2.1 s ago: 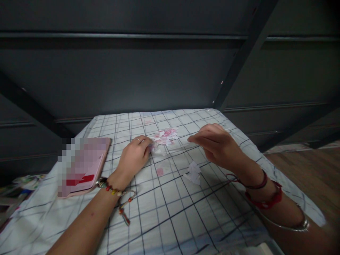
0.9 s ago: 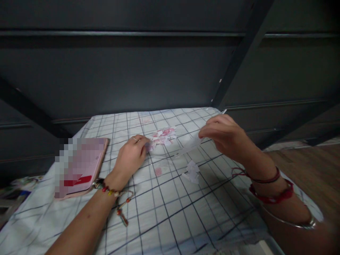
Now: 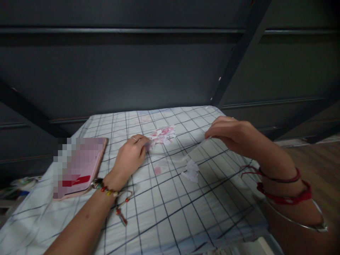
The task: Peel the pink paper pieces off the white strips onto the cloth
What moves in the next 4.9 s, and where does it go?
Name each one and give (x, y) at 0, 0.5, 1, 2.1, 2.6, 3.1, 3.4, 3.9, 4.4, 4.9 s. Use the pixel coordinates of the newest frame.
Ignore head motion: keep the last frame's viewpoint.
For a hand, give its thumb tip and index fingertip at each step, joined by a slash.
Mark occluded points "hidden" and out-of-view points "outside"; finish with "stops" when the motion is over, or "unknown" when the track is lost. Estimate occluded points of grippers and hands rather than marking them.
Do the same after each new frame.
white plastic knife: (201, 145) (188, 134) (187, 135) (183, 136) (188, 142) (194, 143) (193, 144) (193, 132) (187, 135) (187, 140)
white paper scrap: hidden (167, 142) (166, 141) (166, 142) (170, 150) (177, 159) (178, 161) (186, 165) (186, 165) hidden
right hand: (213, 131)/(203, 140) (207, 130)/(191, 133) (208, 132)/(190, 135) (204, 132)/(189, 138) (206, 133)/(191, 139) (211, 131)/(197, 140) (212, 132)/(198, 140) (212, 129)/(195, 130) (209, 132)/(191, 134) (207, 133)/(189, 137)

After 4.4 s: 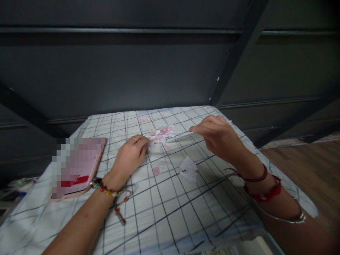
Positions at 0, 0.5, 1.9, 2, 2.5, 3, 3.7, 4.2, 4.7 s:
white plastic knife: (185, 135) (185, 140) (197, 140) (201, 143) (197, 143) (195, 132) (189, 141) (180, 138) (179, 144)
small pink paper piece: (167, 145) (167, 147) (170, 144) (170, 144) (170, 144) (170, 144) (166, 153) (167, 161) (167, 161)
right hand: (206, 132)/(189, 135) (204, 134)/(187, 138) (216, 130)/(203, 139) (216, 130)/(203, 138) (211, 130)/(199, 139) (213, 126)/(199, 131) (205, 135)/(191, 139) (198, 136)/(183, 139) (197, 138)/(183, 143)

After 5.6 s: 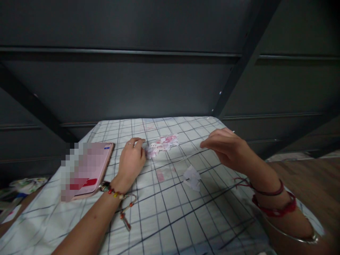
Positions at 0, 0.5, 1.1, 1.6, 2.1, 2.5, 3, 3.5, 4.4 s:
white plastic knife: (196, 152) (192, 144) (199, 139) (193, 134) (192, 137) (193, 135) (194, 139) (198, 140) (198, 140)
left hand: (140, 147)/(146, 142) (141, 149)/(147, 145) (144, 148)/(148, 144) (147, 148)/(151, 145) (151, 149)/(155, 146) stops
right hand: (213, 144)/(198, 149) (212, 142)/(197, 145) (214, 135)/(200, 135) (206, 133)/(193, 130) (203, 134)/(191, 134) (204, 132)/(193, 131) (207, 134)/(195, 136) (209, 136)/(197, 138) (211, 136)/(199, 139)

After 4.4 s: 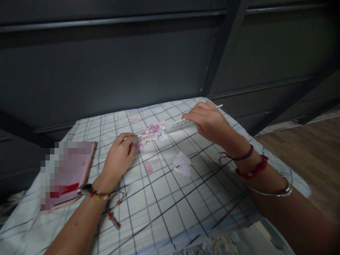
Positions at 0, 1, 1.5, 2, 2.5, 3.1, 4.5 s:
white paper strip with pink marks: (163, 136) (163, 136) (166, 138) (166, 139) (166, 139) (167, 142) (167, 143)

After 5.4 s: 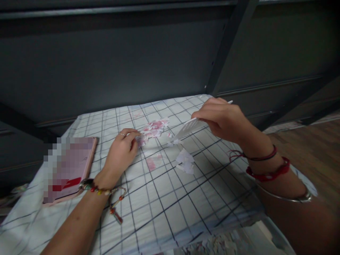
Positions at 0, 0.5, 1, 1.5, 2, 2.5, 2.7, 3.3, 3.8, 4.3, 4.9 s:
white plastic knife: (191, 126) (187, 125) (189, 127) (189, 129) (190, 129) (180, 130) (185, 128) (190, 126) (189, 125) (184, 126) (186, 128)
right hand: (204, 115)/(190, 122) (203, 116)/(186, 122) (204, 118)/(187, 123) (204, 119)/(188, 126) (206, 119)/(190, 126) (200, 121)/(184, 127) (202, 119)/(186, 125) (207, 118)/(190, 124) (205, 119)/(189, 124) (201, 120)/(185, 126) (203, 120)/(187, 126)

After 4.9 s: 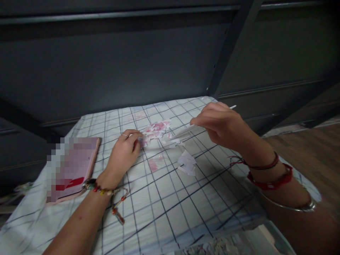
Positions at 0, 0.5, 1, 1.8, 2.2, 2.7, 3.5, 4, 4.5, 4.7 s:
white plastic knife: (188, 130) (185, 137) (182, 131) (193, 123) (189, 125) (187, 125) (190, 124) (188, 126) (182, 133) (184, 131)
right hand: (206, 122)/(189, 129) (198, 128)/(183, 136) (200, 125)/(183, 132) (208, 116)/(194, 122) (206, 118)/(192, 123) (205, 119)/(191, 125) (206, 120)/(191, 126) (205, 119)/(192, 127) (198, 126)/(183, 132) (200, 125)/(186, 131)

